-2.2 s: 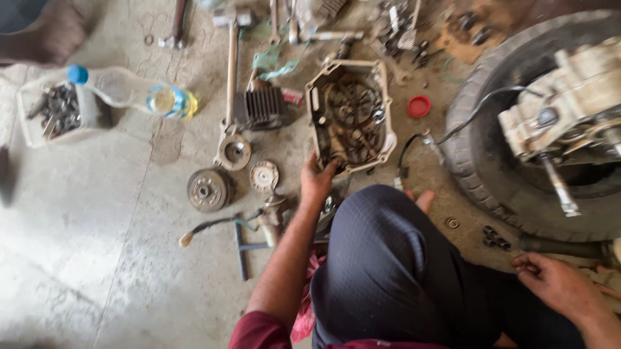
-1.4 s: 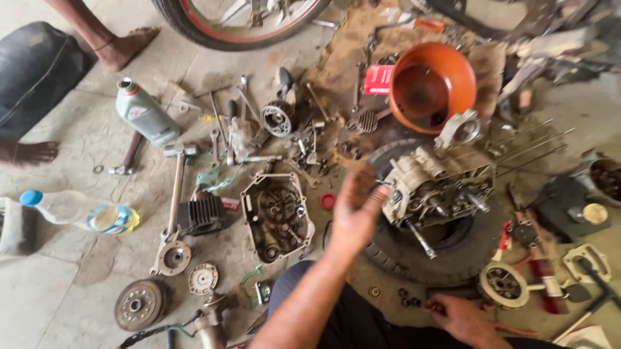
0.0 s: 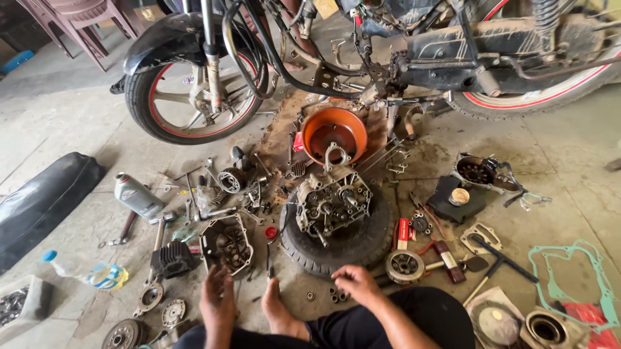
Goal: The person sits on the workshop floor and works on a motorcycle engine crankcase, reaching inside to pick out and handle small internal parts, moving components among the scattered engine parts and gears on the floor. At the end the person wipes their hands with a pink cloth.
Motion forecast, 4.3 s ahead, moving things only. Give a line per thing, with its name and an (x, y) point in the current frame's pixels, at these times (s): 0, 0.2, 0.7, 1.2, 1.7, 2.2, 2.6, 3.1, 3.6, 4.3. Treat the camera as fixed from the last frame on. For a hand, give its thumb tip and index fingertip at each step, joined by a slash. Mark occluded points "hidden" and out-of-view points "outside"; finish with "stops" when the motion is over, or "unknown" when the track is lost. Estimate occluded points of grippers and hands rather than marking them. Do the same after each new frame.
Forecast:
left hand: (230, 279)/(216, 267) (204, 278)/(191, 264) (181, 244)/(171, 231) (211, 274)/(210, 266) (304, 251)/(304, 248) (323, 268)/(322, 265) (324, 272)/(323, 267) (323, 269)/(324, 266) (333, 277)/(334, 280) (333, 277)/(337, 276)
right hand: (337, 282)/(333, 279) (346, 271)/(343, 267) (499, 176)/(504, 191) (341, 225)/(340, 225) (348, 289)/(350, 286) (348, 310)/(352, 304) (358, 316)/(363, 312) (357, 304)/(358, 299) (276, 255)/(278, 251) (273, 256)/(273, 256)

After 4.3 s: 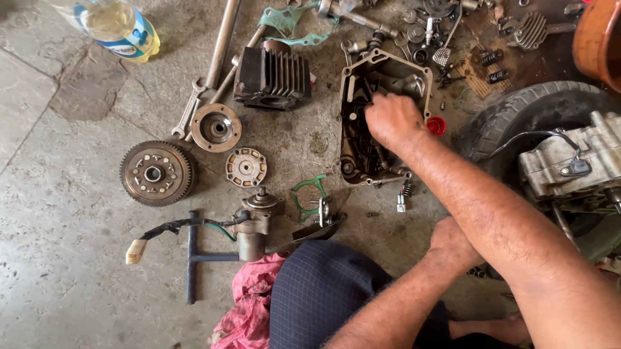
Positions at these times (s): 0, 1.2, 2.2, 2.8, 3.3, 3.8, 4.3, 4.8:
small dark metal ring: hidden (458, 148) outside outside outside hidden hidden hidden
left hand: (497, 241)/(485, 228) (493, 242)/(481, 225) (499, 238)/(485, 217) (499, 237)/(486, 217) (502, 235)/(489, 213) (510, 236)/(491, 213) (514, 242)/(495, 216) (507, 243)/(490, 221)
right hand: (385, 123)/(383, 120) (476, 152)/(463, 142) outside outside outside outside (537, 150)/(543, 140) (430, 113)/(430, 103)

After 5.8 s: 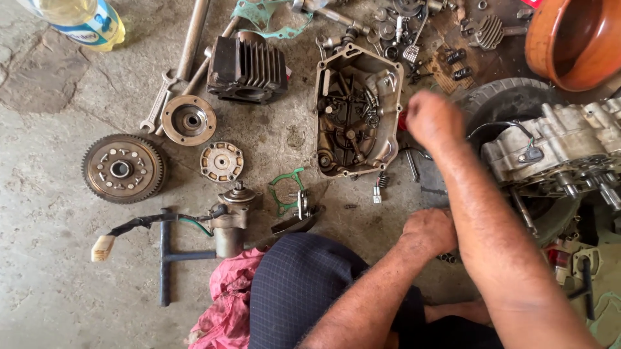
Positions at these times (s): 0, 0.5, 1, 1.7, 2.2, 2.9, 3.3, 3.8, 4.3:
left hand: (456, 231)/(449, 224) (467, 236)/(447, 224) (469, 236)/(449, 221) (467, 235)/(449, 224) (467, 236)/(450, 222) (465, 234)/(448, 226) stops
right hand: (410, 115)/(411, 112) (384, 105)/(383, 102) (370, 93)/(363, 84) (371, 97)/(361, 82) (365, 97)/(361, 86) (379, 112)/(380, 112) (380, 110)/(378, 116) (380, 112)/(375, 116) (370, 94)/(366, 93)

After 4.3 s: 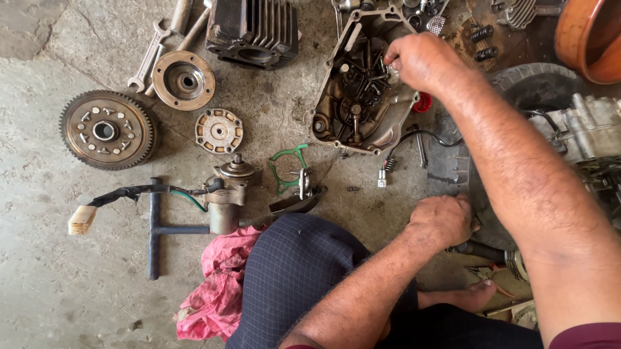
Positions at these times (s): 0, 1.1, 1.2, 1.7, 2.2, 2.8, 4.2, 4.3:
small metal lever piece: (393, 72) (486, 46) (486, 64) (422, 98) hidden hidden (418, 126) (418, 126)
left hand: (471, 226)/(455, 207) (477, 230)/(460, 211) (476, 231)/(457, 211) (454, 229)/(451, 221) (453, 235)/(444, 228) (460, 234)/(452, 219) (468, 244)/(451, 224) (467, 243)/(452, 223)
right hand: (394, 69)/(390, 68) (471, 30)/(467, 38) (480, 44)/(470, 59) (422, 106)/(423, 102) (421, 117)/(422, 115) (393, 89)/(379, 87) (393, 76)/(395, 69) (393, 77)/(392, 71)

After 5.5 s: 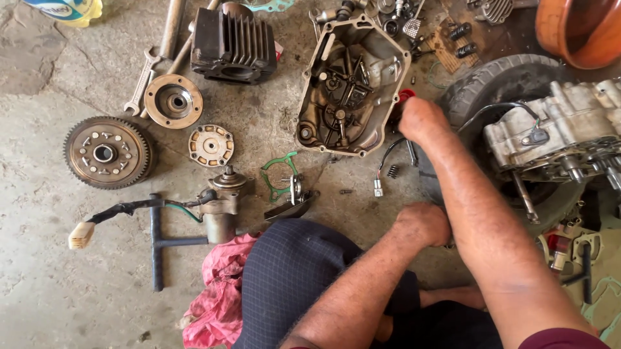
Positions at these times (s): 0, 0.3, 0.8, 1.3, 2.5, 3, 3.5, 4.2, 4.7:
left hand: (441, 234)/(437, 226) (445, 235)/(443, 224) (452, 236)/(447, 218) (458, 241)/(452, 214) (444, 246)/(431, 227) (454, 242)/(445, 223) (457, 245)/(450, 218) (446, 238)/(440, 224) (448, 248)/(439, 226)
right hand: (408, 124)/(407, 121) (412, 98)/(414, 91) (365, 70)/(364, 68) (367, 66)/(365, 48) (404, 115)/(410, 108) (362, 87)/(364, 79) (340, 107)/(348, 108) (411, 98)/(417, 95) (398, 110)/(411, 108)

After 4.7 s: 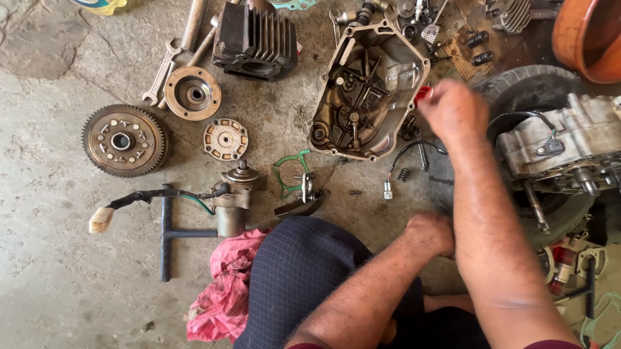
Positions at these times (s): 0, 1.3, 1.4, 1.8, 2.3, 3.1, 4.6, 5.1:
short metal pin: hidden hidden (338, 126) (433, 90) hidden hidden hidden hidden
left hand: (458, 256)/(448, 233) (459, 259)/(455, 227) (460, 259)/(455, 228) (460, 257)/(448, 237) (457, 257)/(447, 241) (460, 255)/(456, 231) (467, 257)/(467, 230) (468, 257)/(467, 232)
right hand: (415, 115)/(428, 114) (350, 131)/(346, 135) (352, 132)/(344, 134) (416, 108)/(421, 104) (425, 132)/(429, 127) (377, 152)/(362, 146) (364, 86)/(361, 90) (364, 85)/(364, 91)

